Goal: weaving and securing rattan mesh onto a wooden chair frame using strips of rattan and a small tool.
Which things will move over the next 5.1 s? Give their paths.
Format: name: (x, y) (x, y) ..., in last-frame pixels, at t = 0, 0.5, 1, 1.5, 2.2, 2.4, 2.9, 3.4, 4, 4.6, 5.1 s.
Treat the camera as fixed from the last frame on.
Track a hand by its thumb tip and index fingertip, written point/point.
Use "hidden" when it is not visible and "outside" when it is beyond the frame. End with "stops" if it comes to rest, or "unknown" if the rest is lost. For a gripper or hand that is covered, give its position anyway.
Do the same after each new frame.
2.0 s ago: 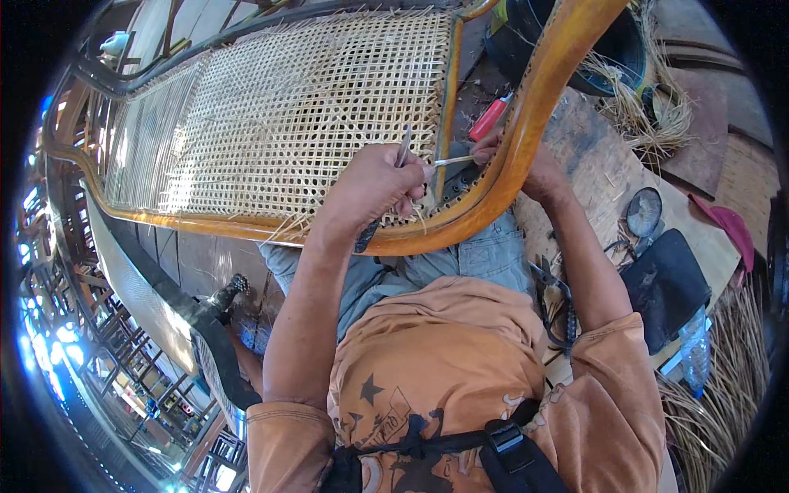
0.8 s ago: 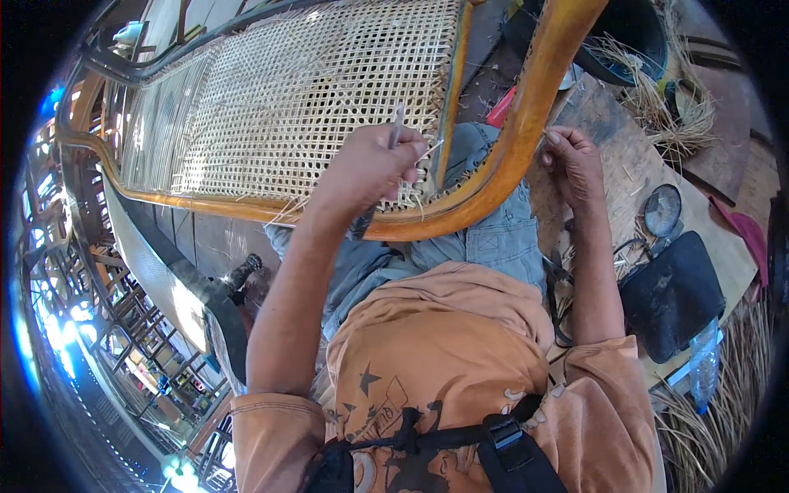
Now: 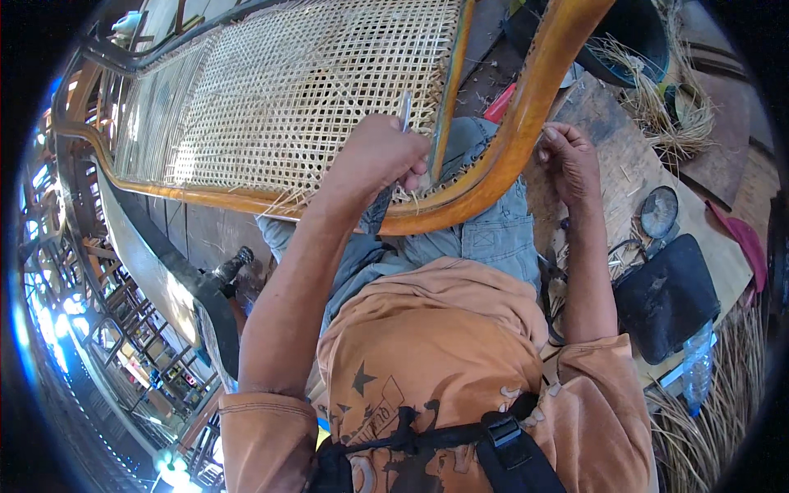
wooden chair frame with rattan mesh: (333, 99) (331, 98) (315, 108) (298, 121) (295, 125) (293, 127) (300, 131) (291, 127) (286, 122) (278, 132) (278, 132)
small knife with black wrapped handle: (390, 170) (394, 165) (356, 143) (374, 185) (383, 185) (383, 177) (387, 182) (389, 190) (385, 197) (315, 221) (351, 174)
thin rattan strip: (542, 131) (570, 102) hidden hidden hidden (458, 107) (464, 103) (459, 115) (469, 99) (358, 202) (384, 169)
left hand: (420, 147)/(419, 156) (425, 139)/(420, 151) (374, 157)/(369, 165) (360, 198)/(357, 193) (372, 199)/(366, 199) (375, 192)/(369, 198) (374, 200)/(371, 205) (372, 205)/(370, 209) (368, 209)/(365, 212) (329, 223)/(332, 221) (341, 184)/(332, 185)
right hand: (549, 130)/(546, 126) (579, 111)/(577, 108) (596, 83)/(602, 72) (449, 156)/(447, 136) (446, 152)/(452, 139) (439, 137)/(447, 133) (453, 135)/(456, 126) (475, 159)/(453, 136) (471, 164)/(447, 137) (381, 182)/(377, 176) (410, 162)/(417, 154)

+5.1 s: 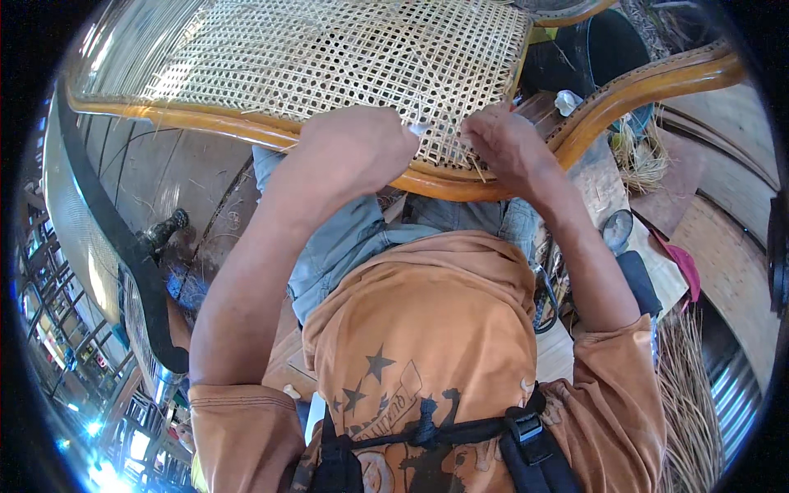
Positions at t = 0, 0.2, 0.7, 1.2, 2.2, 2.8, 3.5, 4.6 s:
small knife with black wrapped handle: (413, 129) (428, 139) (382, 94) (381, 107) (353, 119) (283, 146) (227, 212) (354, 112)
thin rattan strip: (444, 136) (453, 145) hidden hidden (466, 138) (421, 148) (400, 165) (461, 144)
left hand: (403, 135)/(381, 136) (409, 136)/(398, 138) (433, 136)/(433, 132) (435, 140)/(431, 136) (434, 142)/(420, 137) (380, 146)/(358, 145) (357, 179)/(320, 185) (418, 145)/(409, 143)
right hand: (466, 137)/(471, 133) (464, 143)/(477, 147) (479, 134)/(484, 133) (480, 141)/(485, 139) (476, 141)/(477, 141) (478, 136)/(468, 127) (434, 114)/(431, 106) (475, 146)/(479, 147)

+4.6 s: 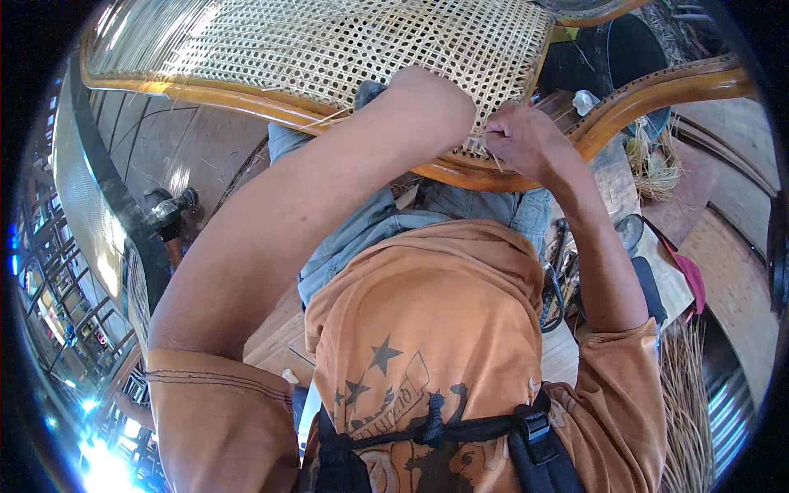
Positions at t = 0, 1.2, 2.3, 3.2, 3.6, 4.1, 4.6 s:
small knife with black wrapped handle: (374, 95) (248, 158) (373, 91) (364, 112) (359, 97) (307, 122) (267, 187)
thin rattan strip: (478, 134) (417, 133) (473, 143) (470, 141) (454, 142) (433, 144) (411, 146)
left hand: (435, 131)/(426, 130) (396, 132)/(356, 137) (426, 133)/(421, 132) (426, 137)/(422, 138) (433, 133)/(424, 127) (403, 132)/(382, 126) (388, 151)/(355, 160)
right hand: (492, 137)/(495, 139) (443, 131)/(438, 125) (475, 145)/(480, 145) (480, 141)/(484, 147) (476, 146)/(471, 133) (473, 135)/(468, 132) (460, 126)/(457, 127)

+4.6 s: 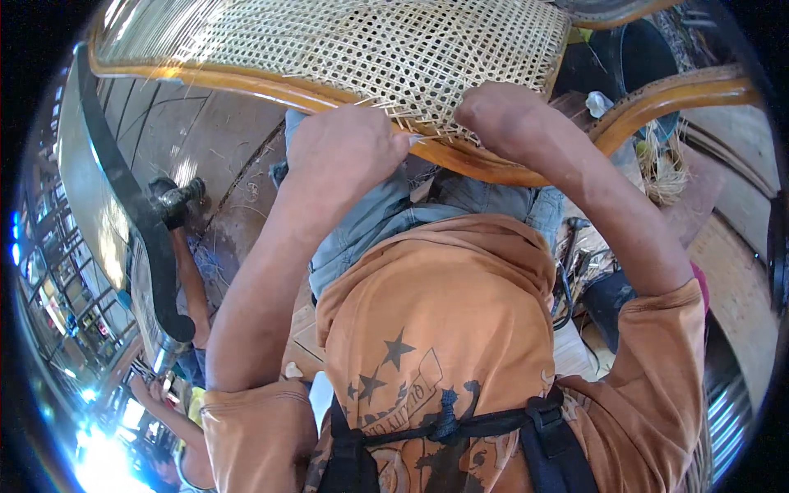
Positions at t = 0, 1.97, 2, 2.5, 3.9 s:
wooden chair frame with rattan mesh: (407, 43) (439, 15) (437, 15) (465, 4) (428, 34)
small knife with black wrapped handle: (281, 174) (412, 140) (412, 140) (483, 207) (572, 140)
left hand: (407, 142)/(372, 149) (441, 127)/(428, 162) (442, 127)/(426, 162) (515, 177)/(526, 165) (516, 167)/(523, 125)
right hand: (478, 120)/(475, 121) (525, 160)/(534, 125) (522, 159)/(533, 125) (490, 246)/(473, 215) (587, 161)/(595, 151)

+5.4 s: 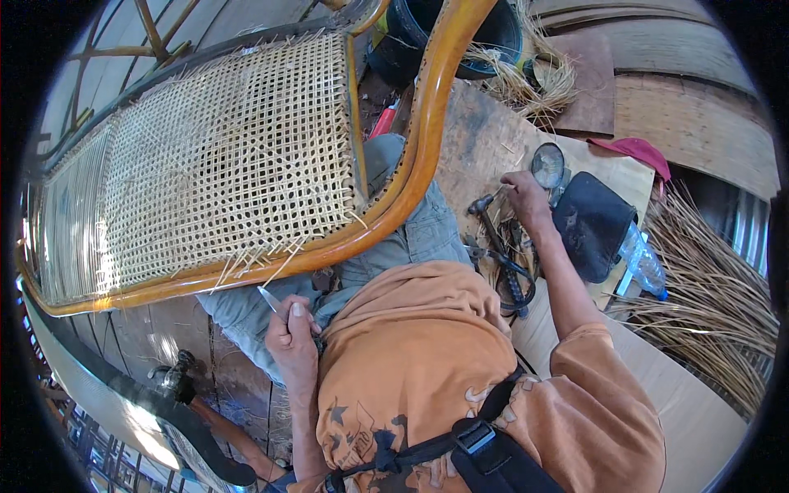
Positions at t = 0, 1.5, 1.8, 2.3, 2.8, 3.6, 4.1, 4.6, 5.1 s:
wooden chair frame with rattan mesh: (240, 145) (227, 180) (222, 171) (226, 165) stops
small knife with black wrapped handle: (284, 314) (282, 310) (276, 316) (276, 328) (298, 334) (368, 267) (332, 297) (326, 242) (260, 290)
short rattan strip: hidden hidden hidden hidden (504, 252) (393, 247) (368, 247) (332, 199) (343, 204)
left hand: (297, 305)/(306, 300) (284, 296)/(299, 293) (276, 301)/(290, 298) (260, 306)/(276, 305) (299, 317)/(309, 311) (378, 284)/(368, 269) (354, 277)/(359, 285) (325, 254)/(316, 269) (315, 241)/(309, 252)
right hand: (509, 191)/(505, 184) (380, 161)/(363, 157) (380, 155)/(366, 148) (514, 217)/(511, 212) (513, 229)/(510, 226) (409, 233)/(406, 231) (393, 203)/(387, 209) (341, 172)/(333, 170) (361, 178)/(371, 171)

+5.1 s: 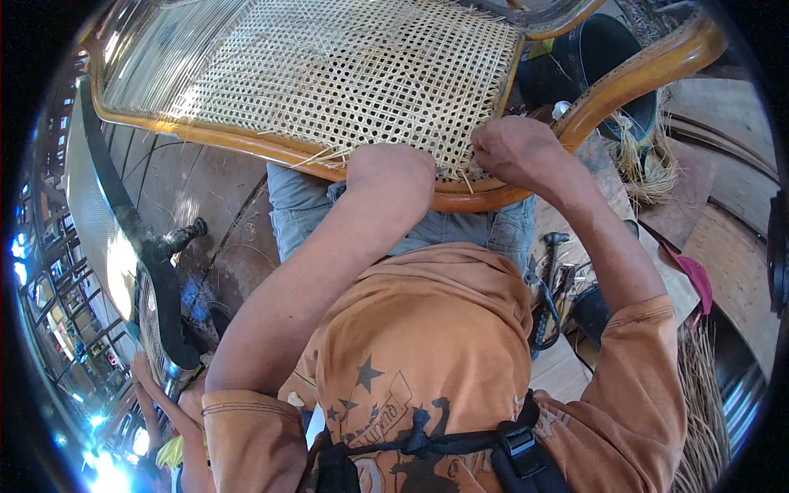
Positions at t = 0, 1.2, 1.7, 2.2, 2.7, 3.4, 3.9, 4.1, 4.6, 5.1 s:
wooden chair frame with rattan mesh: (364, 74) (364, 74) (364, 74) (364, 74) (380, 71) (398, 77) (398, 77) (398, 77) (398, 77) (372, 79)
small knife with black wrapped handle: (339, 191) (362, 147) (301, 224) (364, 170) (442, 166) (441, 162) (451, 159) (445, 158) (460, 136) (407, 171)
short rattan strip: (459, 163) hidden (429, 186) (439, 179) hidden hidden hidden hidden hidden hidden
left hand: (418, 178)/(405, 185) (434, 164)/(422, 160) (404, 195)/(372, 204) (383, 184)/(359, 198) (472, 165)/(468, 177) (460, 166)/(445, 172) (460, 164)/(448, 172) (464, 164)/(451, 175) (466, 153)/(449, 160) (415, 179)/(392, 183)
right hand: (484, 152)/(493, 152) (477, 160)/(484, 159) (488, 154)/(488, 154) (497, 156)/(496, 150) (495, 158)/(491, 152) (511, 160)/(510, 147) (512, 159)/(513, 145) (514, 157)/(513, 144) (511, 158)/(511, 146) (474, 165)/(479, 163)

